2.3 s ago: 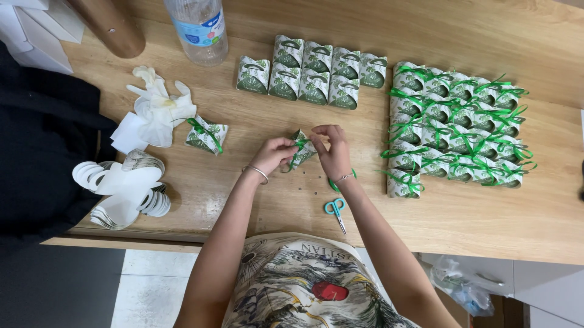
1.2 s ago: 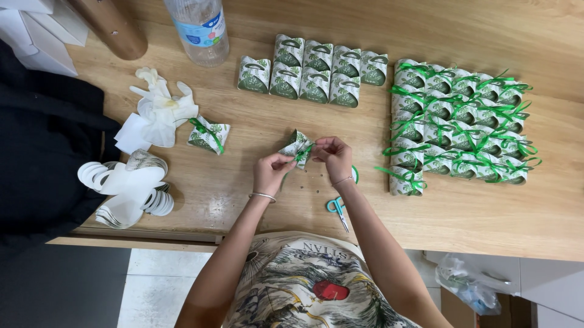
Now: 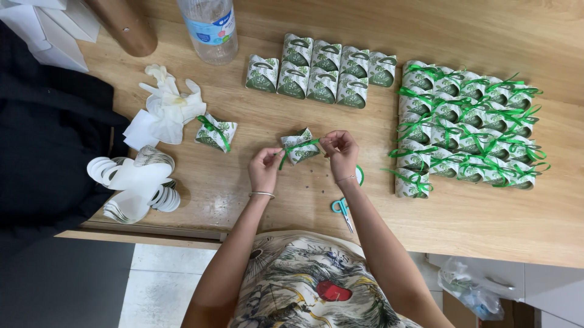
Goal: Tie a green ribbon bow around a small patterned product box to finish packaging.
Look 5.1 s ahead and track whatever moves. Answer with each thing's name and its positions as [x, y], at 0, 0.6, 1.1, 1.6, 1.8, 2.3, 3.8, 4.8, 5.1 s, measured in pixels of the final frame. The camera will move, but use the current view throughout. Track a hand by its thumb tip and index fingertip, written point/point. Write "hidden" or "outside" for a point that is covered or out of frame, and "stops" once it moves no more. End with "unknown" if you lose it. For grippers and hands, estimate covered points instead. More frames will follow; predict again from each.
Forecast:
green satin ribbon: [298, 146] [312, 151] [304, 144] [299, 143] stops
left hand: [282, 153]/[279, 148] [298, 147]/[294, 144] [291, 151]/[288, 149] [287, 164]/[292, 156] [287, 158]/[289, 150] [292, 152]/[289, 148] [291, 145]/[278, 141] [290, 146]/[276, 141] [279, 148]/[268, 141]
right hand: [321, 140]/[328, 136] [321, 157]/[326, 152] [312, 148]/[317, 144] [310, 133]/[311, 128] [302, 135]/[300, 131] [310, 134]/[306, 122] [304, 126]/[306, 98] [306, 125]/[318, 86] [327, 147]/[322, 134]

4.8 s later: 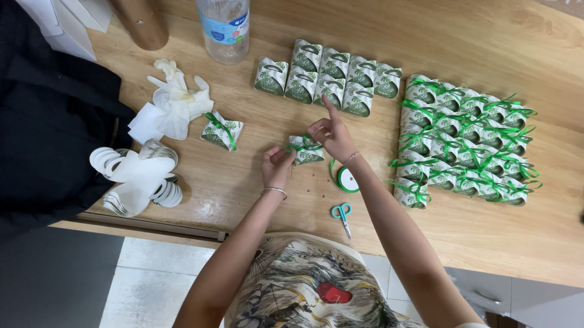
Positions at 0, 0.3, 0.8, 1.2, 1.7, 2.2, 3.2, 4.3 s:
left hand: [292, 153]/[279, 147] [283, 153]/[272, 146] [303, 150]/[305, 148] [298, 148]/[301, 145] [305, 147]/[301, 146] [307, 148]/[301, 142] [302, 163]/[294, 152] [288, 160]/[283, 156]
right hand: [311, 133]/[325, 95] [330, 155]/[326, 142] [313, 147]/[311, 141] [318, 147]/[315, 144] [317, 146]/[317, 143] [320, 146]/[316, 142] [319, 155]/[310, 133] [317, 135]/[308, 131]

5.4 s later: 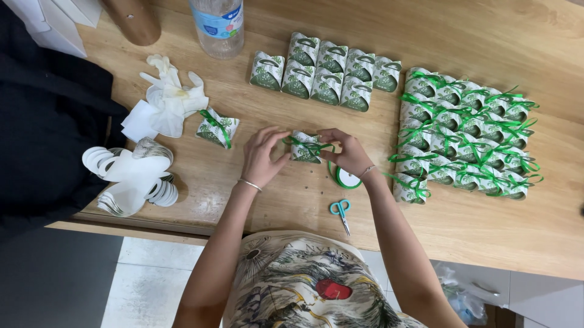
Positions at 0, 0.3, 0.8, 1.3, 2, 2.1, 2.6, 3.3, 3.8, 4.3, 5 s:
left hand: [288, 156]/[285, 133] [303, 146]/[304, 141] [305, 144]/[301, 144] [296, 149]/[292, 143] [288, 146]/[284, 143] [291, 150]/[289, 149] [288, 172]/[291, 165] [304, 154]/[293, 152] [306, 164]/[293, 161] [300, 167]/[291, 164] [287, 153]/[280, 143]
right hand: [321, 155]/[319, 134] [320, 154]/[322, 149] [332, 161]/[334, 158] [315, 156]/[324, 152] [315, 155]/[316, 148] [313, 155]/[317, 149] [312, 150]/[314, 147] [314, 147]/[311, 135] [308, 142]/[302, 130] [306, 139]/[296, 132] [346, 178]/[346, 174]

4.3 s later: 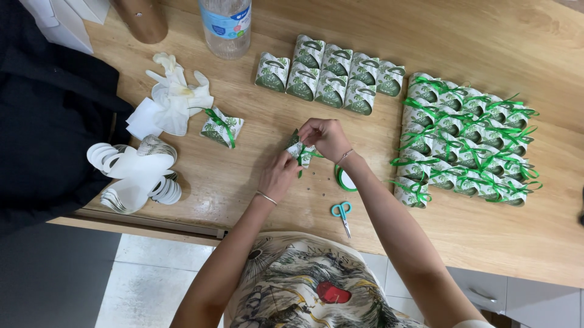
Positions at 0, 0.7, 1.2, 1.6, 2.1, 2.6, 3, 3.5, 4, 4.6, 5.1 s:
small green and white patterned box: [301, 149] [303, 147] [311, 149] [328, 152] [363, 152] [384, 150] [396, 147] [406, 141] [397, 144] [415, 151] [413, 151]
green satin ribbon: [302, 152] [311, 150] [320, 154] [335, 144] [365, 126] [388, 126] [403, 126] [409, 114] [401, 120] [413, 130] [413, 125]
left hand: [303, 169]/[294, 166] [291, 155]/[284, 145] [306, 154]/[305, 150] [317, 141]/[325, 136] [364, 128]/[360, 124] [385, 122]/[372, 122] [401, 128]/[409, 114] [404, 122]/[406, 109] [400, 123]/[395, 110] [412, 129]/[404, 106] [410, 132]/[413, 113]
right hand: [310, 142]/[300, 135] [349, 182]/[349, 178] [332, 191]/[331, 187] [344, 154]/[348, 140] [374, 142]/[377, 141] [401, 139]/[401, 140] [409, 132]/[408, 132] [416, 132]/[418, 130] [416, 130]/[415, 130] [433, 128]/[430, 129] [423, 129]/[422, 131]

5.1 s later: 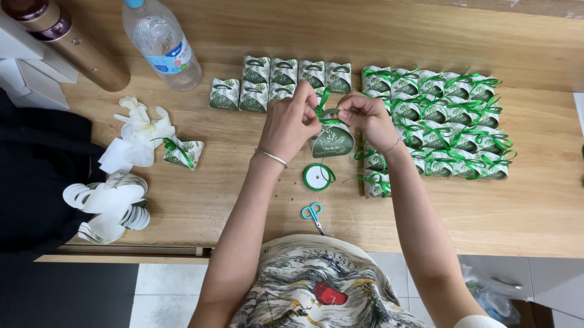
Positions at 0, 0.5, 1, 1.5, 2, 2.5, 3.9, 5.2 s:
small green and white patterned box: [331, 137] [340, 138] [338, 135] [334, 135] [325, 129] [318, 138] [319, 144] [311, 134]
green satin ribbon: [323, 112] [330, 116] [336, 115] [332, 112] [315, 105] [306, 111] [315, 119] [312, 119]
left hand: [318, 120]/[310, 101] [326, 117]/[309, 101] [324, 122]/[318, 99] [321, 117]/[323, 101] [310, 110]/[301, 94] [303, 117]/[294, 106] [309, 136]/[305, 130] [318, 160]/[287, 103]
right hand: [340, 114]/[340, 116] [352, 109]/[350, 113] [350, 111]/[348, 109] [344, 110]/[341, 111] [335, 112]/[338, 109] [327, 118]/[324, 115] [327, 129]/[323, 127] [332, 119]/[327, 115]

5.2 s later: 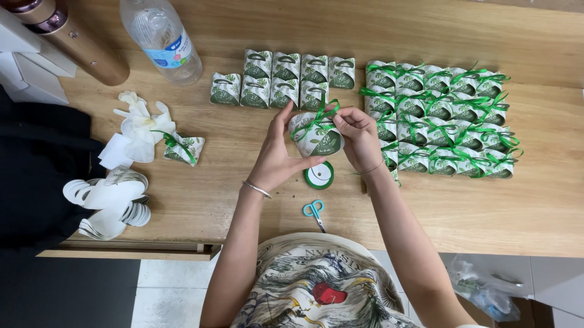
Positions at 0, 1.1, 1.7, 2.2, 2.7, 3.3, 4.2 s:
small green and white patterned box: [316, 135] [299, 125] [294, 124] [298, 130] [300, 127] [297, 131] [268, 153]
green satin ribbon: [318, 119] [304, 112] [300, 114] [308, 116] [297, 114] [298, 121] [281, 148]
left hand: [323, 162]/[292, 103] [306, 148]/[285, 94] [304, 145]/[279, 97] [303, 153]/[287, 102] [306, 152]/[284, 101] [302, 156]/[281, 104] [284, 169]/[252, 149]
right hand: [337, 119]/[333, 115] [331, 122]/[329, 102] [293, 193]/[289, 167] [308, 104]/[309, 62] [327, 135]/[326, 125] [343, 101]/[335, 98] [329, 167]/[332, 155]

